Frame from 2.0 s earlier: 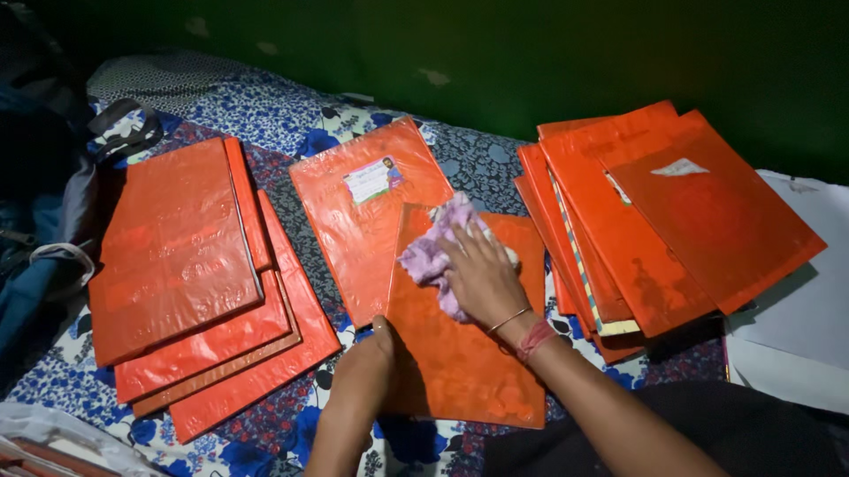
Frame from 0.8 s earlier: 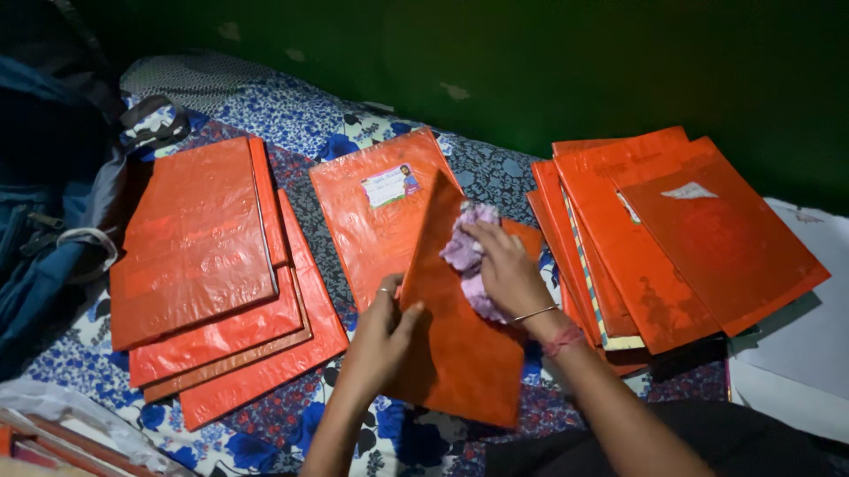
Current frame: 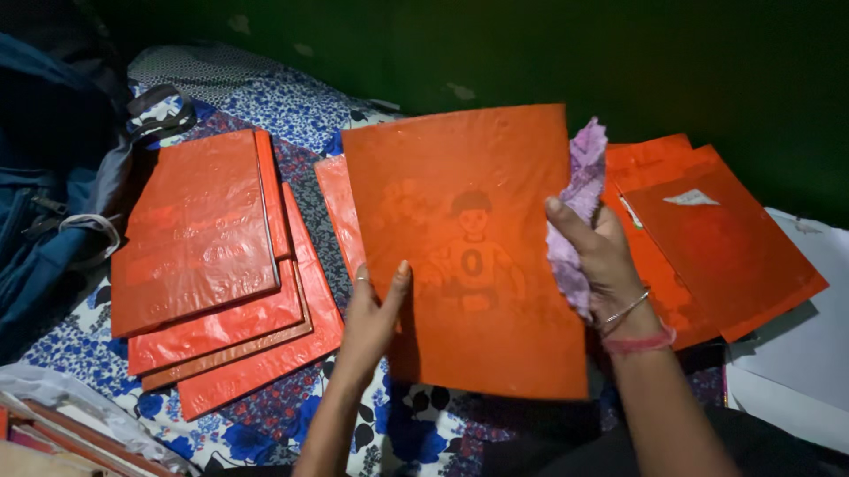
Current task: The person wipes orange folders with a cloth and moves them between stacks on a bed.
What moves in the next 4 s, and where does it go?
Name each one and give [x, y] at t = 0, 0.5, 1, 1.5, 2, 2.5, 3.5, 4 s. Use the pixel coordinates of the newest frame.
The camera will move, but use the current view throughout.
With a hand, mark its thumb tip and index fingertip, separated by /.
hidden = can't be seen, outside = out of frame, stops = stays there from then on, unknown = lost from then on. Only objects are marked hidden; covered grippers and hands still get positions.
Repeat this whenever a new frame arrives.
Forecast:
purple and white cloth: [577, 219] [503, 278] [489, 272] [487, 267] [472, 265] [442, 258] [410, 249] [450, 231]
dark orange folder with blue label: [467, 252] [451, 293] [450, 296] [450, 294] [446, 292] [451, 290] stops
left hand: [404, 273]/[397, 267] [395, 298]/[387, 286] [403, 298]/[392, 288] [406, 297]/[392, 286] [404, 295]/[387, 285] [406, 281]/[387, 284] [404, 281]/[387, 290] [403, 281]/[394, 284]
right hand: [550, 210]/[554, 220] [486, 277]/[501, 248] [465, 287]/[481, 241] [480, 273]/[473, 242] [456, 282]/[438, 251] [403, 273]/[383, 237] [403, 275]/[413, 238] [447, 245]/[456, 211]

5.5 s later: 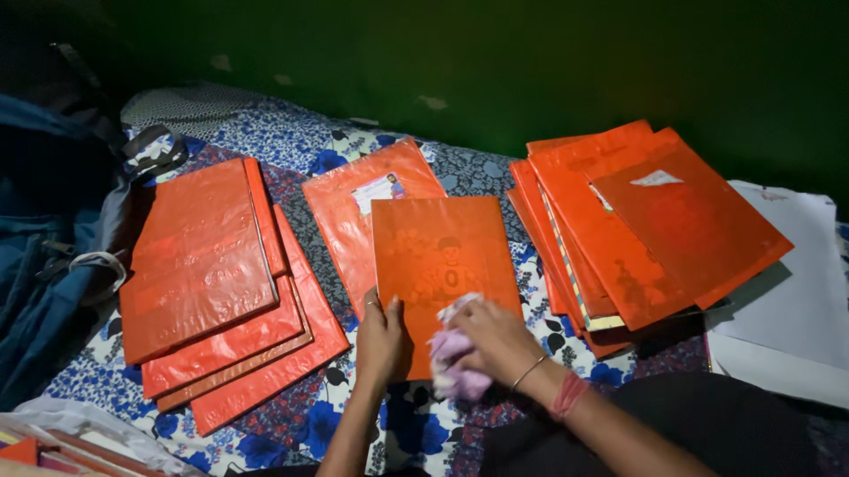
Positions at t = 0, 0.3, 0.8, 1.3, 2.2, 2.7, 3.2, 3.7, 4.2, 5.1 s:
purple and white cloth: [456, 352] [432, 363] [486, 299] [523, 269] [518, 266] [701, 210] [623, 242] [588, 261] [530, 272] [507, 315]
dark orange folder with blue label: [444, 285] [448, 285] [388, 261] [398, 255] [421, 247] [677, 87] [661, 201] [656, 211] stops
left hand: [394, 297]/[384, 286] [399, 304]/[391, 299] [342, 281]/[330, 276] [346, 278]/[342, 270] [360, 270]/[339, 256] [376, 276]/[373, 261] [371, 277]/[373, 263] [370, 276]/[372, 264] [356, 269]/[359, 260] [255, 291]/[240, 268]
right hand: [459, 370]/[451, 328] [437, 389]/[425, 346] [486, 316]/[482, 279] [525, 255]/[511, 258] [515, 272]/[507, 250] [674, 203]/[713, 185] [612, 248]/[617, 224] [574, 267]/[588, 230] [531, 279]/[516, 242] [507, 322]/[490, 286]

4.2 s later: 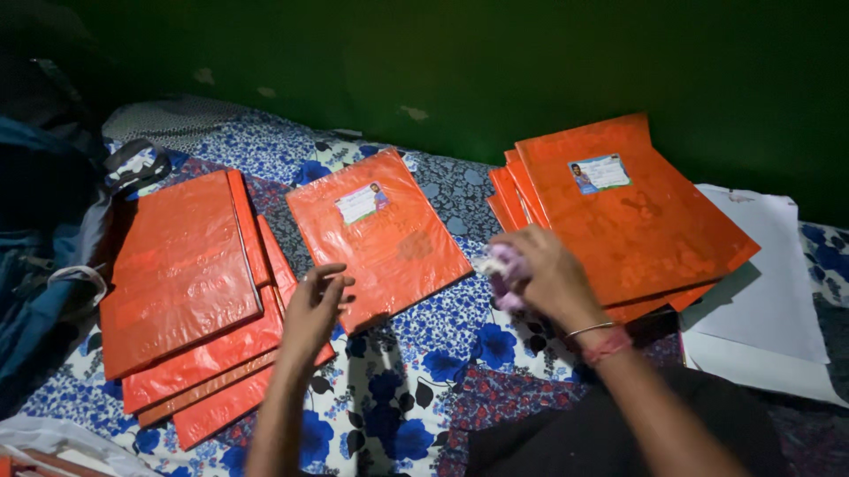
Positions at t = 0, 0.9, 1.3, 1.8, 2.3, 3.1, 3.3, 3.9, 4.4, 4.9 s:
purple and white cloth: [508, 276] [489, 319] [489, 319] [488, 317] [486, 280] [397, 321] [372, 286] [356, 259] [408, 272] [416, 272]
glossy orange folder with pink label: [378, 237] [378, 237] [378, 237] [378, 237] [380, 236] [405, 292] [408, 291] [417, 291] [412, 302] [422, 281]
left hand: [338, 277]/[342, 267] [238, 301]/[222, 278] [236, 300]/[235, 298] [377, 329]/[359, 273] [368, 317]/[383, 292] [357, 318]/[350, 292] [361, 315]/[353, 307] [358, 305]/[351, 290] [379, 315]/[367, 288] [429, 327]/[406, 284]
right hand: [509, 282]/[494, 246] [488, 325]/[471, 290] [491, 326]/[470, 289] [492, 324]/[473, 289] [483, 288]/[477, 250] [390, 341]/[374, 296] [360, 305]/[346, 267] [343, 259]/[335, 223] [388, 283]/[399, 236] [492, 286]/[490, 256]

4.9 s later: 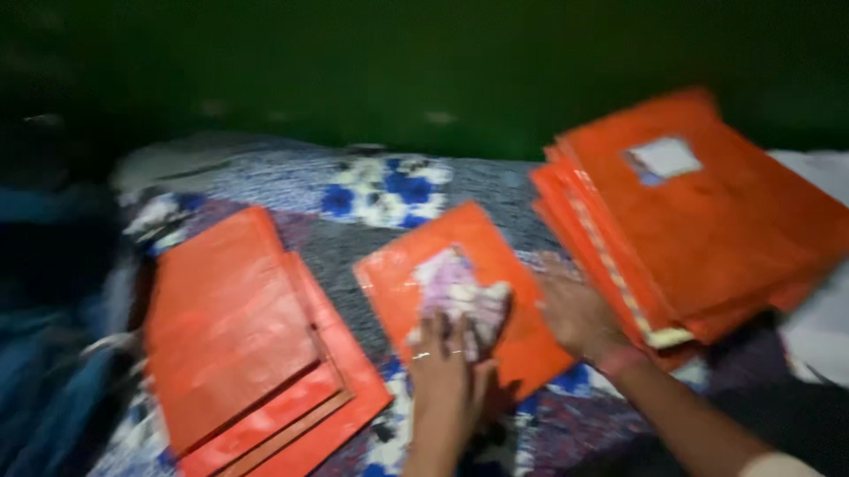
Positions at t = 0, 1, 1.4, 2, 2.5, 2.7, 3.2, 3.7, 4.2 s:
purple and white cloth: [464, 305] [482, 361] [461, 307] [401, 260] [371, 297] [402, 342] [440, 370] [412, 266] [481, 278]
glossy orange folder with pink label: [464, 305] [448, 319] [451, 321] [450, 321] [456, 316] [455, 313] [456, 313] [455, 321] [456, 312]
left hand: [487, 364]/[456, 319] [537, 387]/[525, 345] [508, 302]/[496, 275] [440, 245]/[417, 227] [409, 295]/[383, 279] [436, 346]/[411, 324] [475, 359]/[450, 334] [450, 264]/[427, 237] [513, 296]/[507, 262]
right hand: [544, 306]/[537, 272] [521, 307]/[512, 271] [520, 306]/[511, 275] [520, 303]/[509, 272] [519, 305]/[508, 271] [520, 303]/[509, 270] [522, 304]/[511, 271] [521, 306]/[511, 273] [517, 300]/[514, 277]

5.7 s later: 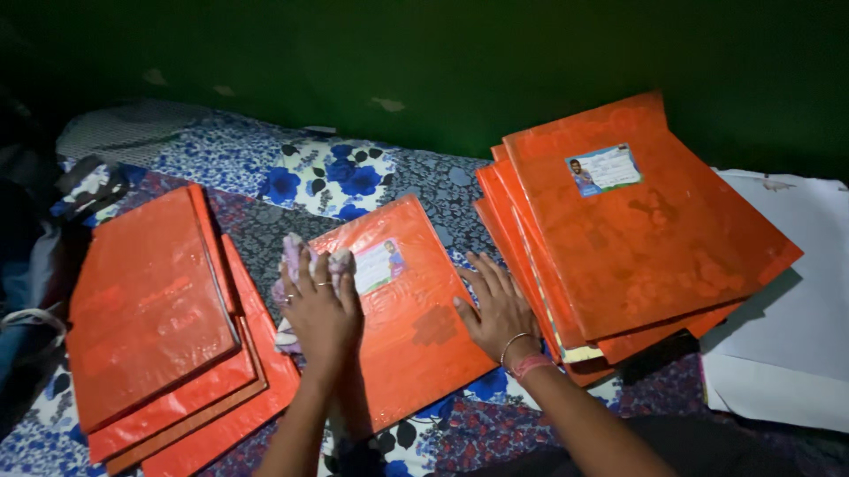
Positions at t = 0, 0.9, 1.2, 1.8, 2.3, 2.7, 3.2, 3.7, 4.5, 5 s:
purple and white cloth: [305, 285] [311, 262] [346, 301] [417, 342] [427, 374] [427, 374] [430, 394] [411, 363] [557, 291] [507, 310]
glossy orange folder with pink label: [393, 311] [397, 309] [391, 308] [392, 308] [391, 305] [398, 305] [400, 309] [396, 306] [415, 313] [406, 331]
left hand: [345, 277]/[323, 256] [355, 255]/[331, 231] [386, 299]/[364, 273] [465, 368]/[456, 327] [346, 388]/[337, 350] [358, 368]/[330, 341] [376, 370]/[353, 323] [362, 350]/[353, 320] [329, 338]/[318, 314] [351, 367]/[328, 321]
right hand: [459, 298]/[463, 269] [456, 299]/[462, 270] [456, 298]/[463, 269] [462, 294]/[465, 269] [462, 297]/[467, 269] [471, 283]/[467, 270] [445, 453]/[432, 378] [419, 399]/[409, 340] [519, 296]/[533, 258] [511, 341]/[522, 280]

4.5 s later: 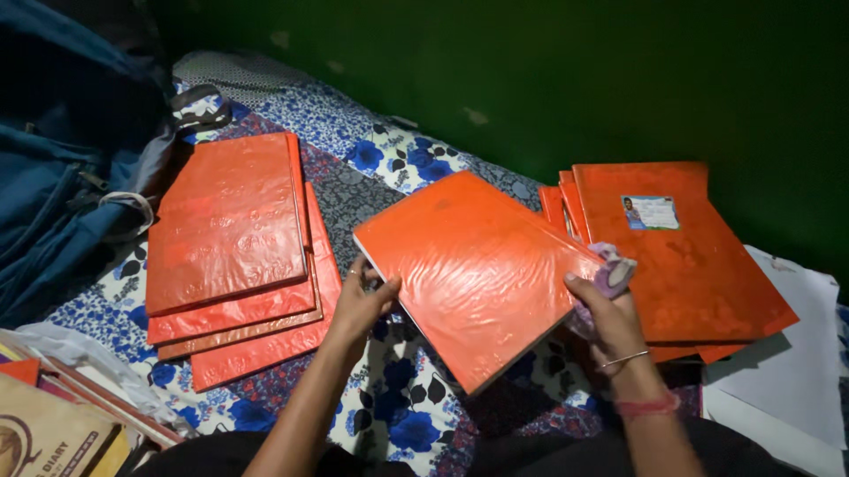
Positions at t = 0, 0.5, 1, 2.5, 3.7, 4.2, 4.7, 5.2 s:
purple and white cloth: [604, 281] [555, 291] [443, 338] [478, 256] [484, 335] [485, 323] [511, 265] [422, 219]
glossy orange folder with pink label: [478, 276] [450, 298] [448, 294] [444, 300] [445, 291] [450, 277] [444, 282] [449, 291]
left hand: [397, 280]/[387, 260] [396, 316]/[384, 272] [392, 306]/[381, 280] [390, 311]/[382, 305] [464, 351]/[495, 326] [513, 379]/[498, 328] [536, 296]/[529, 270] [447, 233]/[431, 213]
right hand: [572, 279]/[589, 253] [555, 314]/[571, 271] [425, 353]/[444, 311] [466, 248]/[452, 221] [566, 339]/[560, 321] [547, 335]/[541, 294] [551, 330]/[542, 291] [544, 325]/[534, 292]

